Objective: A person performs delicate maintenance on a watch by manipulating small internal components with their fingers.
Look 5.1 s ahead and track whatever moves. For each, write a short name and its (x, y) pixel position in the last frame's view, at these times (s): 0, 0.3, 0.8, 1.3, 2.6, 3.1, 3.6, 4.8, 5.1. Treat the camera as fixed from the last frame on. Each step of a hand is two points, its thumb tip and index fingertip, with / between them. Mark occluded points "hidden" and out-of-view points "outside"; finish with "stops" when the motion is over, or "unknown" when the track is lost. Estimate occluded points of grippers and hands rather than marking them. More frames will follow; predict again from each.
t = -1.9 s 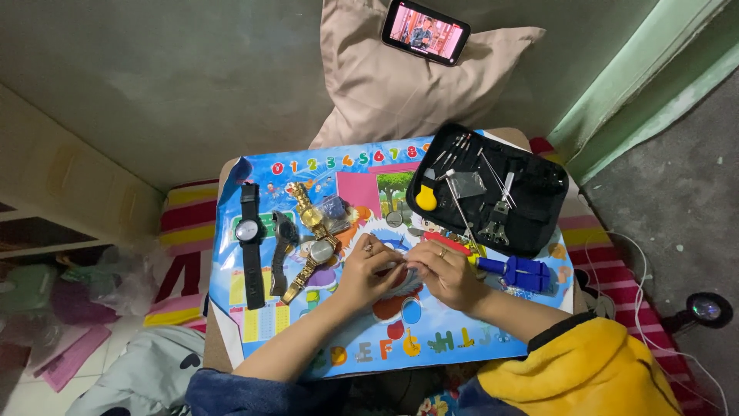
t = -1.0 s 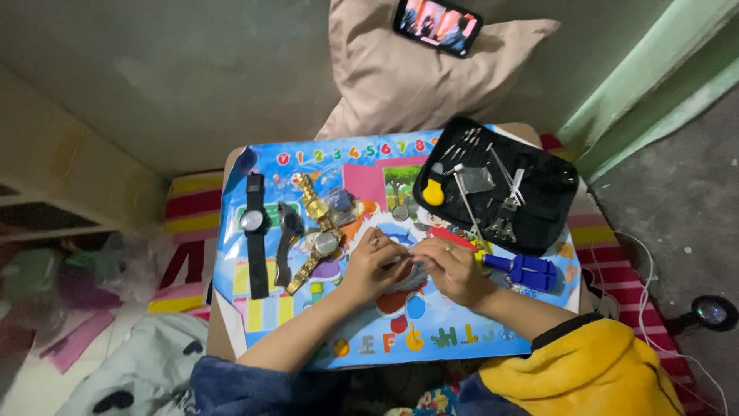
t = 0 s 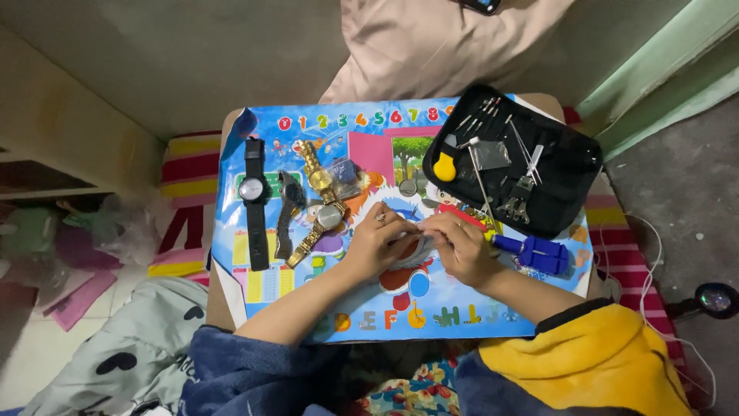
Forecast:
small metal watch part: (420, 231) (422, 232) (416, 235) (417, 230) (402, 215) (419, 227) (411, 217) (399, 205) (397, 203)
left hand: (414, 232)/(415, 230) (417, 234)/(417, 231) (411, 228)/(415, 232) (411, 223)/(415, 224) (406, 217)/(403, 213) (418, 227)/(417, 219) (409, 219)/(407, 210) (397, 208)/(399, 203) (397, 207)/(398, 200)
right hand: (427, 232)/(421, 234) (428, 232)/(420, 232) (419, 236)/(415, 236) (444, 230)/(432, 226) (430, 226)/(431, 230) (417, 231)/(422, 234) (426, 224)/(427, 228) (401, 246)/(405, 237) (396, 249)/(408, 227)

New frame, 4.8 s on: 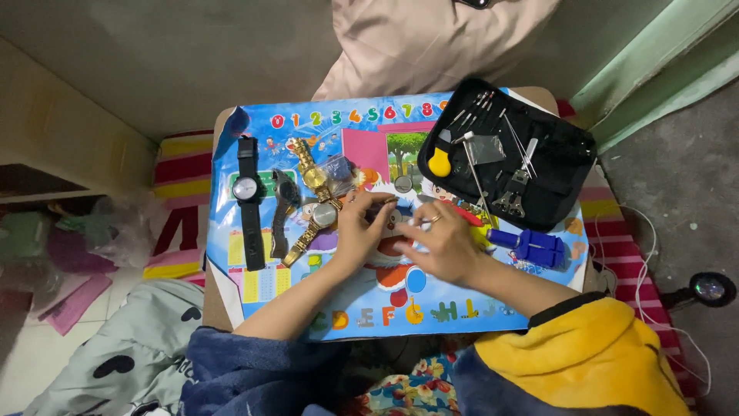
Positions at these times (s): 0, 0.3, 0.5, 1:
right hand: (397, 241)/(401, 232) (392, 244)/(403, 222) (392, 237)/(407, 211) (412, 213)/(413, 216)

